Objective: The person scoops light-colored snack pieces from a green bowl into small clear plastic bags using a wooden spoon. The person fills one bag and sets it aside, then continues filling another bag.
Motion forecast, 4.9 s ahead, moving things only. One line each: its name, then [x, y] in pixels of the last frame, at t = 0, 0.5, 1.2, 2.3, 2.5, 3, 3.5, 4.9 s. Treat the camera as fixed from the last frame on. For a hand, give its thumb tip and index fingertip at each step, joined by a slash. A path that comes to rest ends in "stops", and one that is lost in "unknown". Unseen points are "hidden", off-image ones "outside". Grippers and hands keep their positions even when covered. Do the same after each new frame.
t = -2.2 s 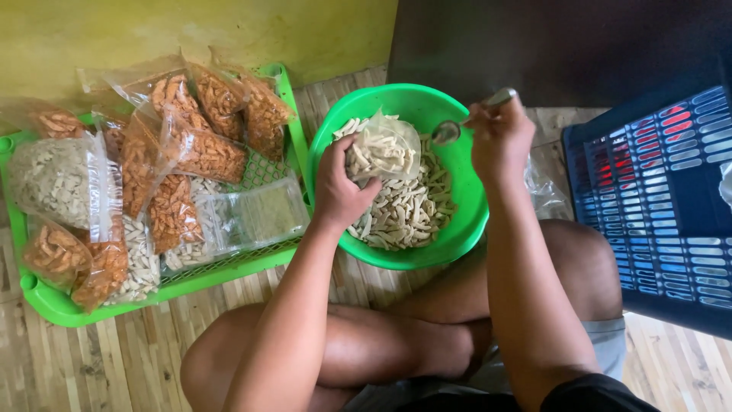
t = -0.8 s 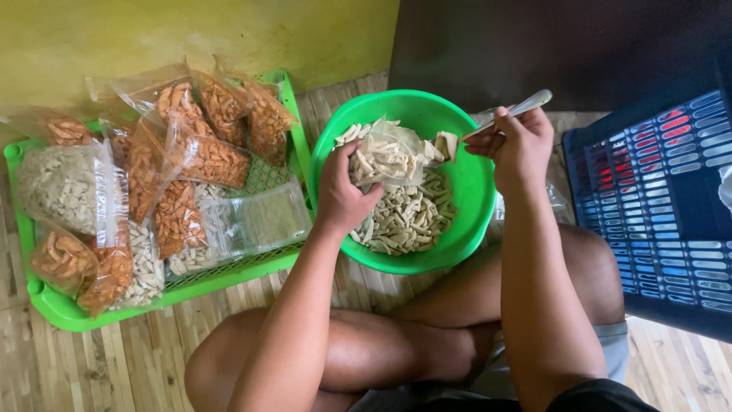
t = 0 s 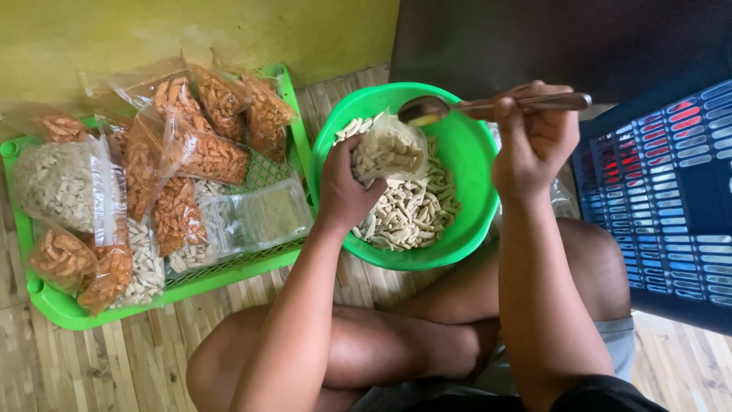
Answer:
metal spoon: [486, 108] [449, 138] [439, 150] [464, 106] [492, 101] [446, 141] [437, 155] [494, 121]
right hand: [505, 96]/[520, 98] [444, 140]/[451, 141] [435, 145]/[439, 144] [473, 99]/[488, 100] [509, 89]/[526, 93] [441, 147]/[448, 149] [435, 146]/[437, 145] [510, 115]/[519, 119]

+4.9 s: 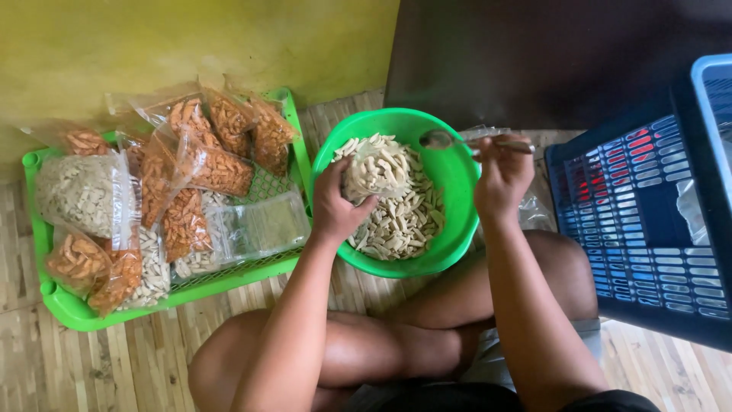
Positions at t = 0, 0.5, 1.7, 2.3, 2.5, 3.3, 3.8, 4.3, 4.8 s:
metal spoon: [471, 143] [437, 175] [490, 136] [462, 137] [487, 121] [442, 171] [443, 170] [480, 125] [466, 128]
left hand: [378, 194]/[354, 158] [370, 200]/[345, 169] [377, 198]/[356, 163] [378, 199]/[358, 160] [376, 198]/[352, 160] [369, 202]/[348, 172] stops
right hand: [485, 139]/[492, 142] [437, 166]/[441, 169] [498, 122]/[504, 126] [454, 133]/[471, 146] [497, 116]/[505, 116] [431, 178]/[432, 182] [449, 158]/[452, 161] [496, 107]/[502, 109] [469, 120]/[484, 125]

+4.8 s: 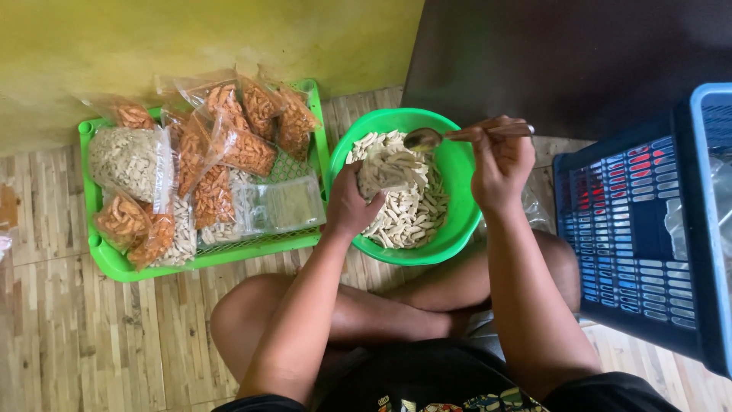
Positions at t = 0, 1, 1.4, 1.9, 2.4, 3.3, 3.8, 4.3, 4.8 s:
metal spoon: [463, 135] [440, 177] [469, 154] [449, 142] [460, 172] [462, 180] stops
clear plastic bag of pale snack pieces: [390, 173] [387, 174] [388, 172] [388, 175] [388, 174] [404, 173] [414, 181] [400, 189] [401, 190]
left hand: [381, 192]/[364, 165] [380, 193]/[363, 166] [380, 195]/[363, 167] [380, 193]/[363, 165] [379, 193]/[363, 168] [403, 194]/[377, 168] [421, 208]/[389, 178] [410, 223]/[380, 181] [411, 215]/[383, 185]
right hand: [470, 127]/[483, 132] [449, 169]/[452, 166] [487, 141]/[493, 145] [452, 135]/[463, 134] [474, 164]/[479, 162] [392, 217]/[420, 161] [388, 211]/[402, 175] [378, 218]/[392, 182] [383, 224]/[399, 182]

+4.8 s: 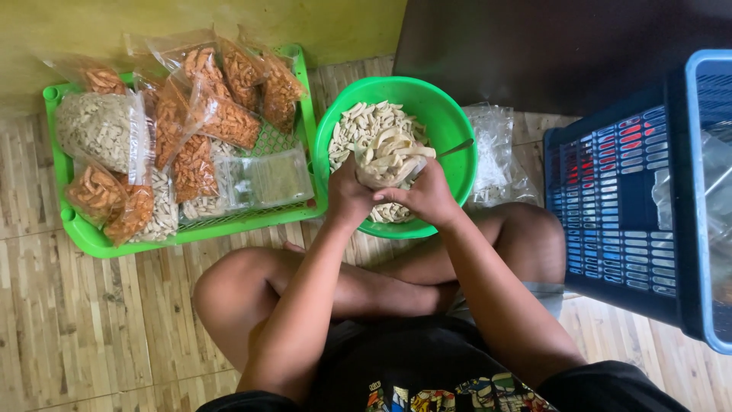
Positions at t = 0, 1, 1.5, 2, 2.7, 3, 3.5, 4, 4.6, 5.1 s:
clear plastic bag of pale snack pieces: [390, 160] [402, 156] [399, 185] [395, 205] [397, 205] [397, 205] [403, 170] [402, 179] [412, 176] [410, 160]
left hand: [400, 187]/[371, 156] [405, 181]/[380, 150] [390, 157]/[382, 176] [385, 168]/[378, 190] [389, 167]/[380, 187] [393, 165]/[384, 185] [392, 173]/[382, 152] [391, 220]/[383, 158] [375, 174]/[382, 170] [423, 206]/[388, 142]
right hand: [370, 194]/[388, 151] [385, 185]/[396, 132] [381, 171]/[395, 156] [384, 172]/[390, 169] [395, 162]/[399, 166] [398, 160]/[399, 166] [398, 181]/[406, 145] [390, 215]/[402, 146] [391, 220]/[395, 148] [395, 177]/[415, 135]

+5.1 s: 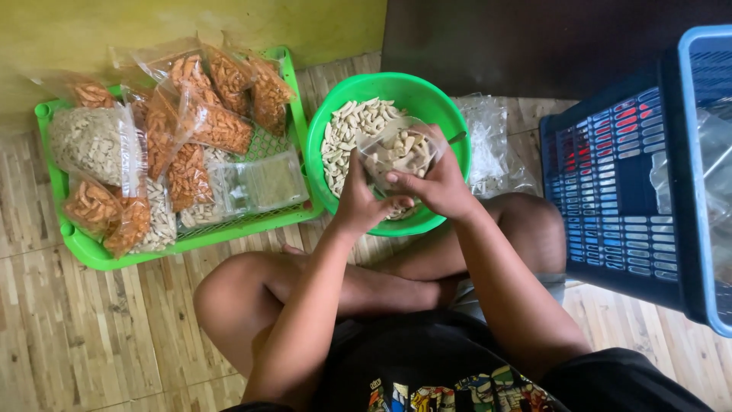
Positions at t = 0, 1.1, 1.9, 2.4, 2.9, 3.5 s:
clear plastic bag of pale snack pieces: [399, 159] [394, 168] [395, 205] stops
left hand: [414, 205]/[377, 143] [391, 152]/[374, 152] [382, 153]/[372, 163] [384, 161]/[378, 171] [385, 158]/[377, 164] [378, 154]/[377, 174]
right hand: [385, 178]/[403, 134] [379, 146]/[386, 136] [383, 148]/[395, 162] [387, 153]/[394, 157] [390, 157]/[397, 157] [385, 152]/[392, 149]

